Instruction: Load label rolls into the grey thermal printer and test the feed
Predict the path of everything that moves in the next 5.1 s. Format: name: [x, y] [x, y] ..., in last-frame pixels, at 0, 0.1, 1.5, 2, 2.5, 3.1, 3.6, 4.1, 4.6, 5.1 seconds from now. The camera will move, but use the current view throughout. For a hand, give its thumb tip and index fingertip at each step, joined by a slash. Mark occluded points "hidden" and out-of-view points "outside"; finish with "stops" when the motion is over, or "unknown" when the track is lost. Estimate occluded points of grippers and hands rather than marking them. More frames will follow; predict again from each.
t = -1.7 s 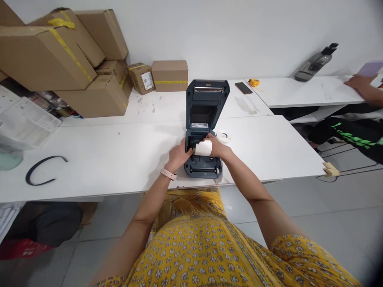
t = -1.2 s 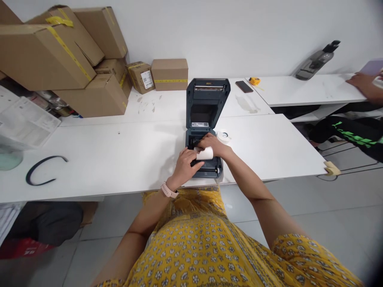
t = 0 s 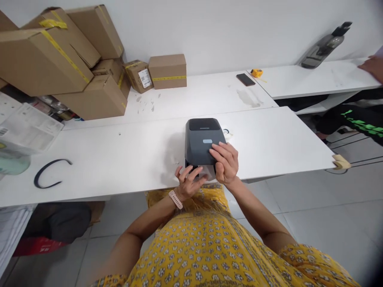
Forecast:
grey thermal printer: [204, 143] [204, 144] [204, 149] [204, 148] [204, 148] [204, 141] [204, 137] stops
small white paper roll: hidden hidden hidden hidden hidden [202, 149] [202, 149] [203, 151] [237, 150] [233, 151]
left hand: [204, 176]/[207, 177] [204, 178]/[206, 180] [208, 177]/[210, 189] [202, 178]/[204, 193] [187, 170]/[186, 158] [187, 153]/[185, 146] [193, 147]/[188, 131] [192, 149]/[190, 134] [190, 149]/[189, 132] [189, 148]/[183, 130]
right hand: [219, 164]/[210, 150] [218, 168]/[208, 153] [224, 175]/[212, 164] [213, 164]/[205, 158] [210, 169]/[208, 155] [218, 110]/[225, 81] [204, 135]/[198, 136] [201, 151]/[200, 149] [241, 154]/[236, 145] [232, 146]/[232, 138]

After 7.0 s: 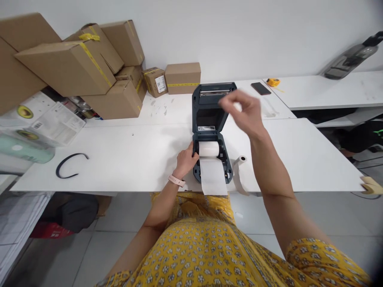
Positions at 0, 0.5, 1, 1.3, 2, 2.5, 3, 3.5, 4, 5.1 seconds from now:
grey thermal printer: [211, 139] [214, 147] [212, 154] stops
left hand: [194, 154]/[191, 141] [178, 150]/[173, 141] [248, 158]/[242, 128] [245, 156]/[244, 138] [228, 153]/[228, 136] [203, 175]/[207, 162] [202, 176]/[207, 168] [208, 188]/[208, 204] [213, 192]/[211, 208] [203, 149]/[195, 133]
right hand: [223, 102]/[217, 105] [254, 139]/[230, 137] [239, 175]/[221, 169] [238, 179]/[223, 168] [229, 182]/[223, 169] [225, 181]/[227, 168] [227, 182]/[227, 168] [227, 182]/[227, 168] [226, 180]/[226, 167] [228, 148]/[226, 133]

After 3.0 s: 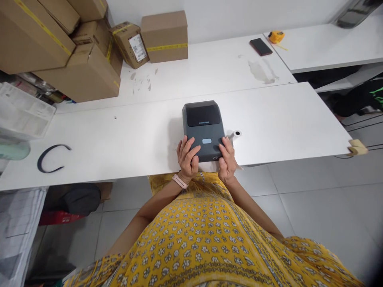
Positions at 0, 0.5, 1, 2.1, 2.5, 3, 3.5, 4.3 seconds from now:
left hand: [195, 157]/[200, 147] [202, 168]/[202, 182] [206, 171]/[205, 185] [193, 127]/[183, 110] [200, 168]/[194, 182] [199, 164]/[195, 180] [182, 153]/[181, 141] [174, 133]/[173, 120]
right hand: [221, 160]/[220, 146] [221, 159]/[221, 146] [219, 158]/[220, 145] [221, 123]/[219, 107] [221, 146]/[216, 130] [217, 149]/[206, 141] [213, 148]/[208, 140] [232, 122]/[237, 86]

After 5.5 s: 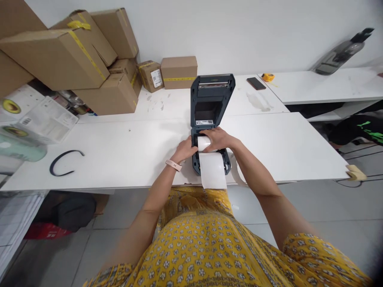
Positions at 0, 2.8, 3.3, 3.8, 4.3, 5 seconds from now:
grey thermal printer: [210, 133] [210, 134] [210, 134] [211, 136] [211, 147] [210, 147]
small white paper roll: [237, 165] [213, 146] [209, 149] [209, 149] hidden hidden
large white label roll: [205, 143] [235, 125] stops
left hand: [195, 148]/[195, 141] [194, 150]/[200, 138] [215, 170]/[214, 172] [212, 177]/[216, 178] [210, 181]/[215, 182] [209, 176]/[210, 168]
right hand: [204, 152]/[199, 134] [205, 150]/[205, 149] [217, 106]/[211, 108] [240, 100]/[222, 96] [228, 169]/[219, 153] [227, 173]/[215, 160]

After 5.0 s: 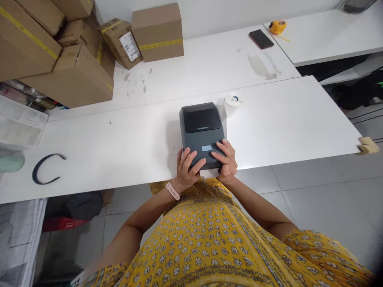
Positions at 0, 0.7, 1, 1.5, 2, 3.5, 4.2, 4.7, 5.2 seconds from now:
grey thermal printer: [203, 136] [204, 137] [203, 137] [203, 137] [206, 137] [203, 119] stops
small white paper roll: hidden hidden hidden hidden hidden [197, 146] [249, 141] [236, 149] [236, 149]
left hand: [204, 169]/[204, 162] [205, 173]/[208, 185] [212, 172]/[211, 182] [184, 173]/[192, 183] [188, 168]/[180, 150] [190, 138]/[186, 125] [184, 139]/[183, 125] stops
right hand: [223, 167]/[209, 152] [228, 164]/[212, 154] [225, 163]/[212, 153] [209, 158]/[204, 149] [231, 168]/[235, 139] [195, 140]/[195, 137] [245, 137]/[242, 128] [234, 114]/[238, 96] [224, 120]/[218, 105]

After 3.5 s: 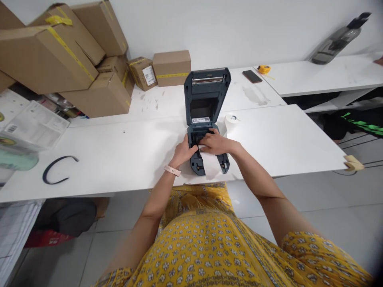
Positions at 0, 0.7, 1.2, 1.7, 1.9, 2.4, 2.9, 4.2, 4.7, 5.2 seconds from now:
grey thermal printer: [207, 132] [206, 132] [206, 133] [206, 132] [206, 133] [207, 132] [207, 132] [206, 147] [207, 144] [206, 143]
small white paper roll: [205, 148] [247, 144] [237, 150] stops
large white label roll: [231, 123] [231, 123] [231, 123] [230, 123] [207, 138] [203, 142] [204, 142] hidden hidden hidden
right hand: [200, 149]/[200, 147] [244, 148]/[241, 141] [233, 129]/[237, 116] [226, 130]/[221, 120] [212, 148]/[202, 134] [202, 151]/[198, 139] [220, 52]/[209, 54] [207, 138]/[204, 135] unknown

